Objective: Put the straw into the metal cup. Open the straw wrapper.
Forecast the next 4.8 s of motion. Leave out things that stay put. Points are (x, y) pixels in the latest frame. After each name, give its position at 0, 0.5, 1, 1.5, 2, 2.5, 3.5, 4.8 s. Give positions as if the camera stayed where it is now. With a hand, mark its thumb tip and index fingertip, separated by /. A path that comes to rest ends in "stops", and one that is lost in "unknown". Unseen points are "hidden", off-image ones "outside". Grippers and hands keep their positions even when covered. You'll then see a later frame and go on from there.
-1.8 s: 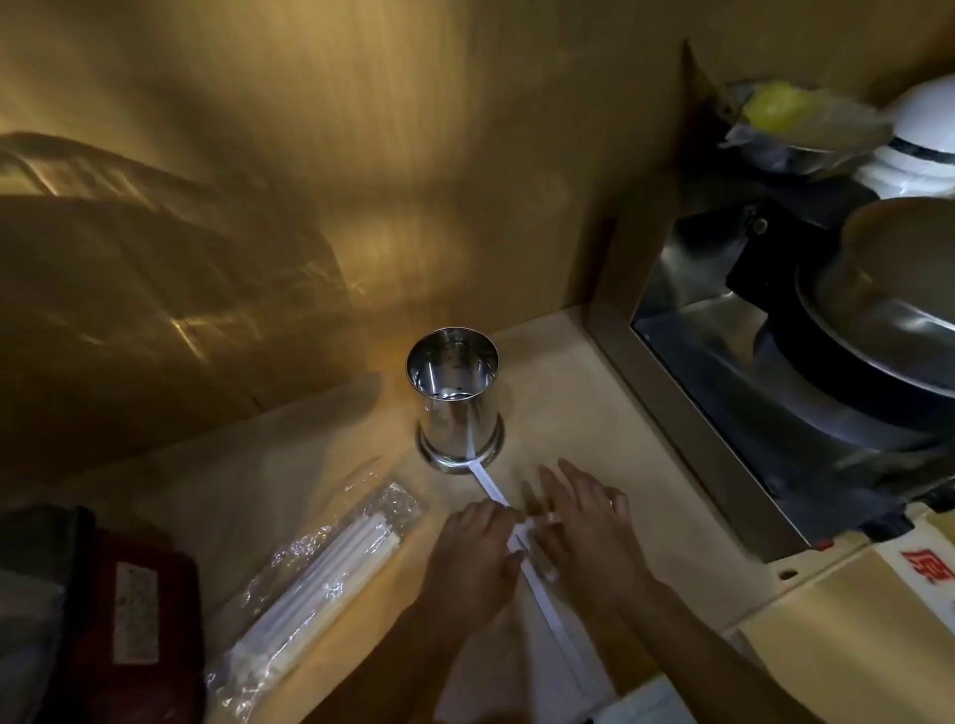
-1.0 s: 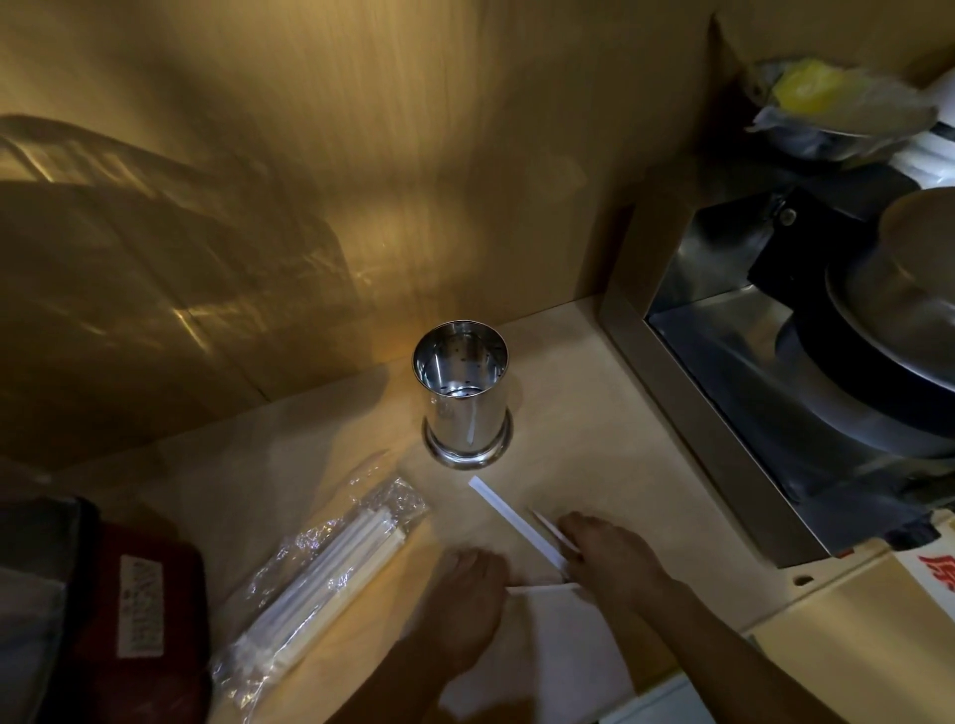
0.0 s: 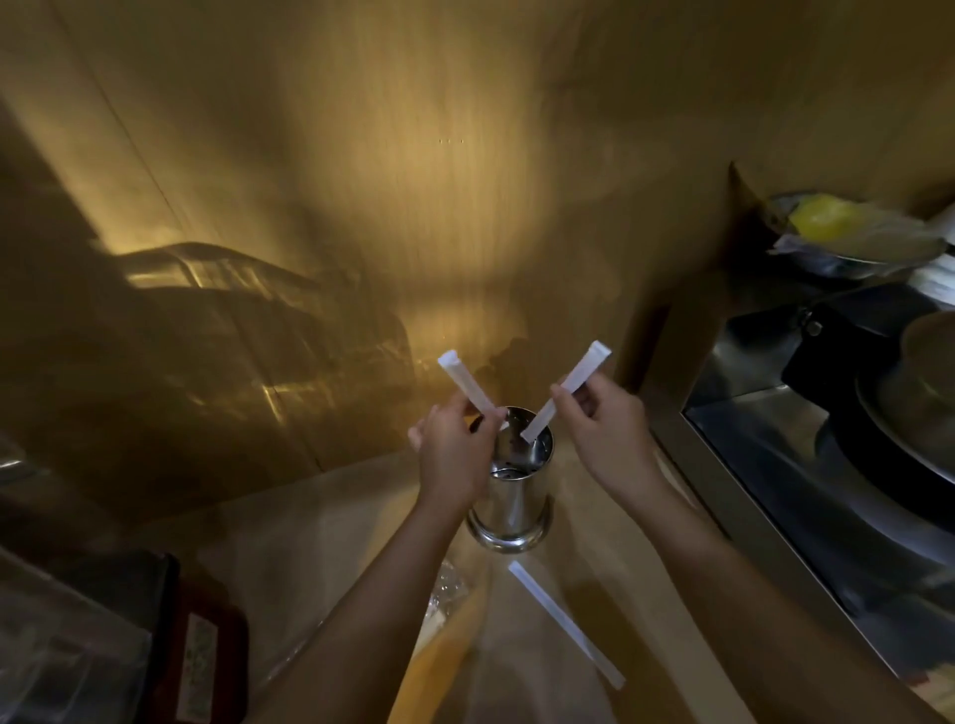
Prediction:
white paper-wrapped straw: (476, 393) (502, 442) stops
white paper-wrapped straw: (566, 622) (566, 622) (547, 603) (551, 586) (529, 412) (470, 463) hidden hidden
bundle of white wrapped straws: (428, 624) (428, 624) (428, 624) (428, 624) (428, 624) (428, 624) (374, 677) outside
clear plastic wrapper: (437, 603) (437, 603) (437, 603) (437, 603) (437, 603) (437, 603) (362, 644) (392, 658)
left hand: (499, 403)/(496, 407) (504, 451)/(500, 435) (535, 681)/(520, 640) (531, 693)/(518, 642) (531, 701)/(516, 660) (527, 719)/(521, 678) (361, 713)/(369, 685) outside/(387, 700)
right hand: (552, 385)/(551, 400) (564, 442)/(562, 445) (558, 602)/(563, 597) (547, 614)/(559, 582) (535, 405)/(533, 412) (504, 448)/(500, 451) (457, 683)/(428, 644) outside/(429, 682)

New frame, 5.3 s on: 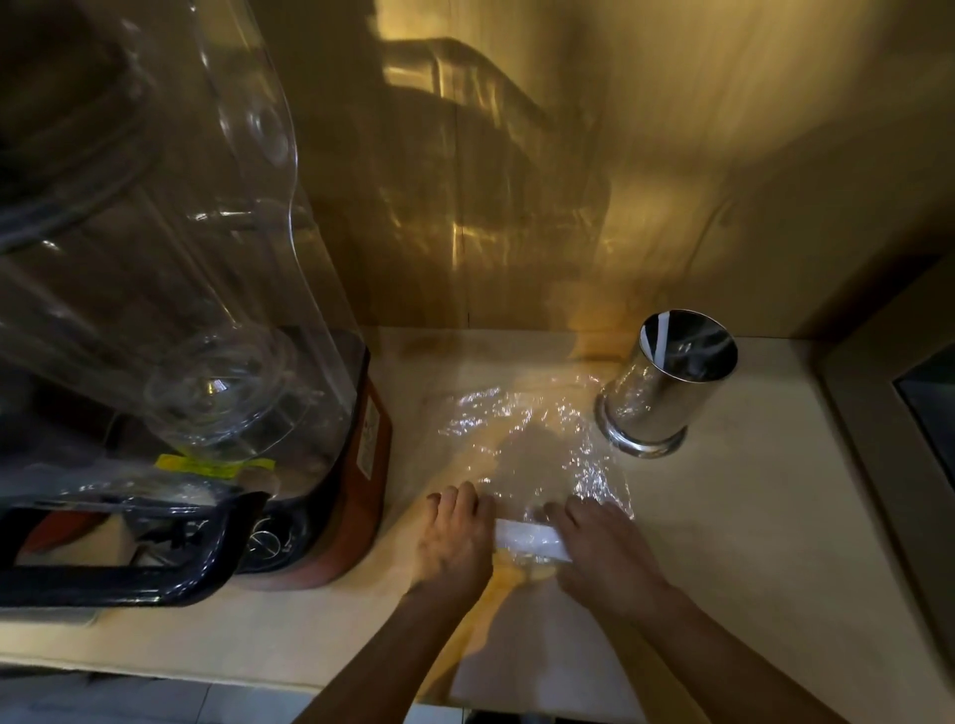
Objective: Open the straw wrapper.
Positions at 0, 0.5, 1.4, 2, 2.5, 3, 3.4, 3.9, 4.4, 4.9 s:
bundle of white wrapped straws: (525, 540) (521, 588) (529, 607) (532, 588) (552, 567) (612, 523) (673, 511) (714, 501) (740, 474) (720, 451)
clear plastic wrapper: (525, 470) (505, 491) (506, 498) (520, 488) (515, 454) (531, 421) (565, 409) (600, 416) (590, 403) (603, 399)
left hand: (479, 543)/(486, 513) (489, 592)/(492, 537) (489, 611)/(496, 532) (527, 530)/(534, 480) (606, 386)/(606, 382) (555, 343)/(596, 329) (551, 325)/(545, 326) (554, 346)/(545, 334) (524, 339)/(525, 336) (529, 345)/(519, 343)
right hand: (567, 566)/(541, 515) (544, 613)/(532, 545) (582, 537)/(583, 504) (588, 483)/(577, 472) (605, 467)/(609, 461) (689, 472)/(685, 472) (752, 471)/(763, 461) (814, 450)/(816, 449) (818, 391)/(821, 392) (830, 337)/(835, 332)

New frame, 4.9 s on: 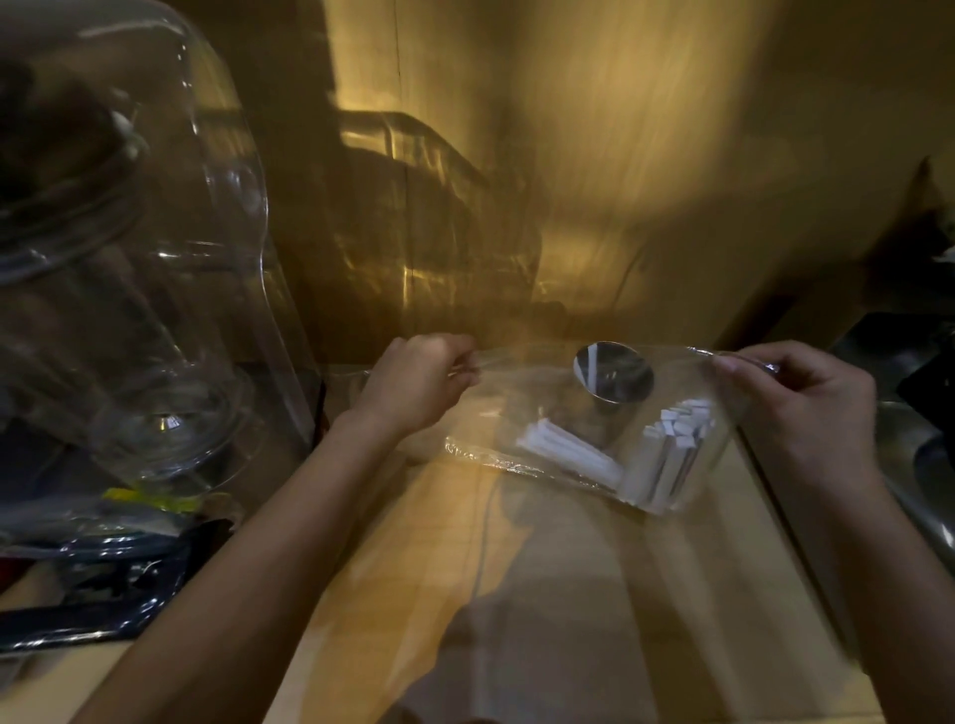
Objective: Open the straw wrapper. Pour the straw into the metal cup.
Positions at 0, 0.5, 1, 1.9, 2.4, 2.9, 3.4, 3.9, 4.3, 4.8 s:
bundle of white wrapped straws: (642, 457) (563, 487) (556, 484) (577, 497) (630, 397) (800, 425) (888, 425) (909, 392) (872, 393) (739, 351)
clear plastic wrapper: (545, 418) (538, 428) (545, 433) (573, 428) (657, 318) (807, 322) (914, 311) (914, 271) (852, 275) (737, 242)
left hand: (478, 374)/(469, 372) (469, 384)/(471, 388) (499, 364)/(499, 370) (634, 378)/(631, 379) (740, 228)/(742, 230) (860, 176)/(859, 179) (933, 139)/(916, 135) (929, 111)/(950, 102) (799, 157)/(807, 155) (668, 150)/(672, 147)
right hand: (713, 358)/(716, 354) (660, 391)/(661, 387) (707, 410)/(709, 409) (728, 449)/(730, 440) (739, 466)/(744, 456) outside outside outside outside outside

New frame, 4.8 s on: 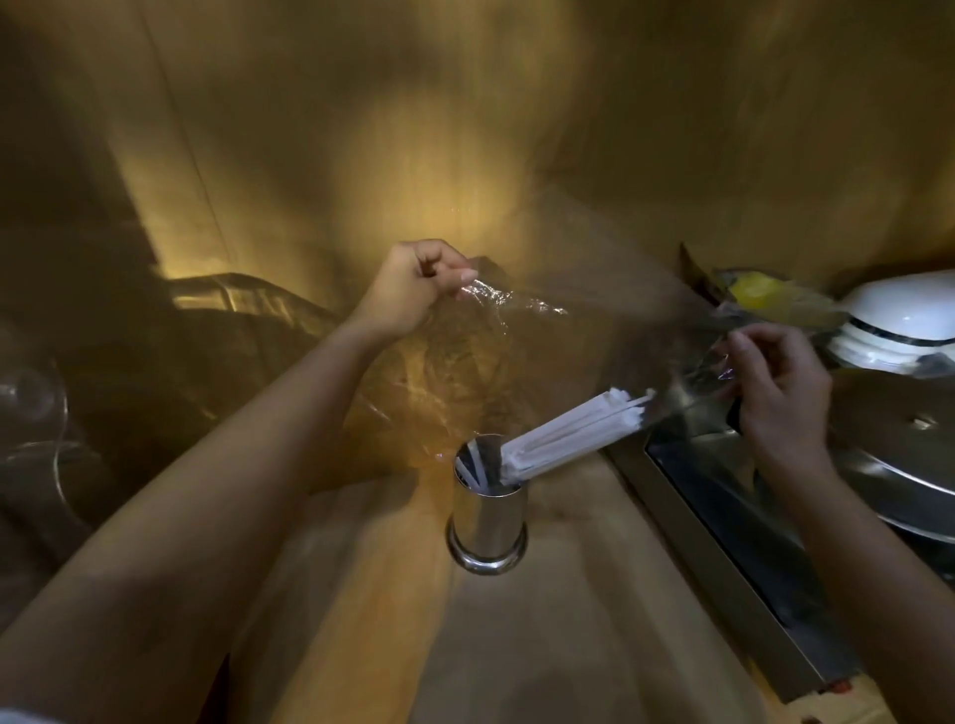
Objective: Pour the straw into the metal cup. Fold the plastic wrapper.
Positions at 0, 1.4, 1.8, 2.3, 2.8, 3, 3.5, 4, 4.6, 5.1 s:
bundle of white wrapped straws: (571, 436) (500, 469) stops
clear plastic wrapper: (545, 343) (423, 316) (439, 310) (466, 325) (460, 390) (467, 402) (465, 417) (461, 476) (447, 450) (444, 453)
left hand: (473, 277)/(472, 278) (319, 331)/(308, 326) (333, 319)/(327, 312) (354, 303)/(346, 320) (341, 385)/(336, 369) (366, 423)/(362, 419) (327, 454)/(328, 460) (372, 451)/(352, 423) (365, 380)/(350, 363) (385, 445)/(379, 442)
right hand: (735, 334)/(728, 329) (522, 337)/(515, 329) (542, 328)/(534, 319) (575, 326)/(584, 332) (568, 380)/(578, 383) (567, 377)/(577, 390) (595, 437)/(591, 435) (587, 423)/(579, 432) (508, 425)/(508, 419) (516, 425)/(515, 417)

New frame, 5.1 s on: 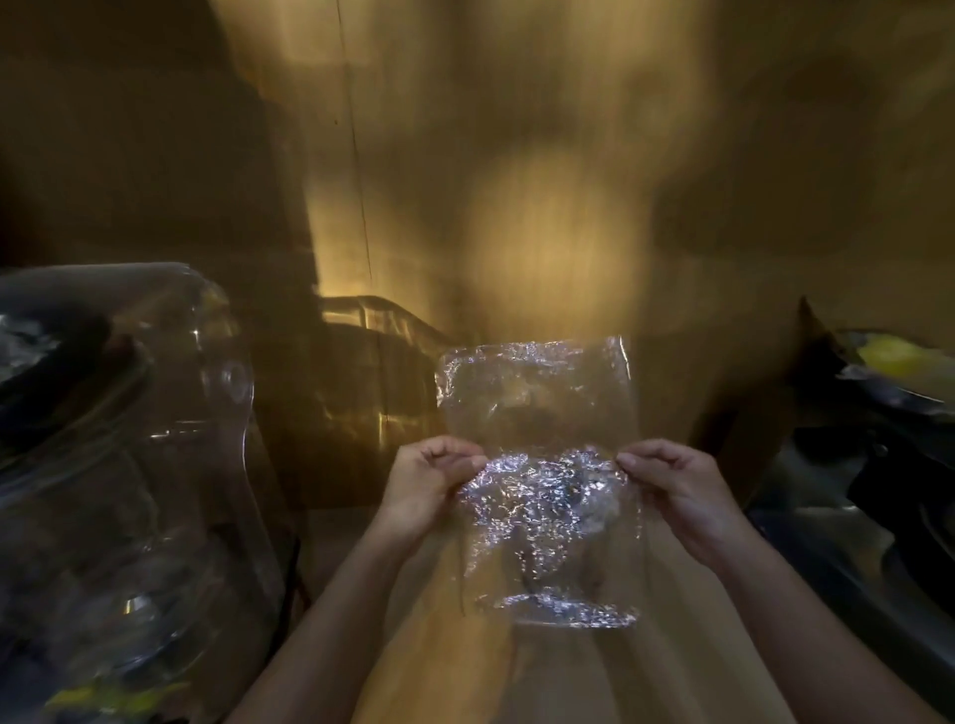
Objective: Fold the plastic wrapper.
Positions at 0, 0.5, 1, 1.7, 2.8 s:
clear plastic wrapper: (543, 481) (537, 475) (544, 553) (556, 578) (467, 685)
left hand: (488, 464)/(485, 460) (484, 484)/(485, 476) (439, 517)/(461, 509) (538, 565)/(530, 544) (431, 702)/(432, 676)
right hand: (616, 464)/(615, 456) (607, 482)/(604, 474) (627, 511)/(627, 518) (556, 507)/(529, 459) (508, 673)/(495, 643)

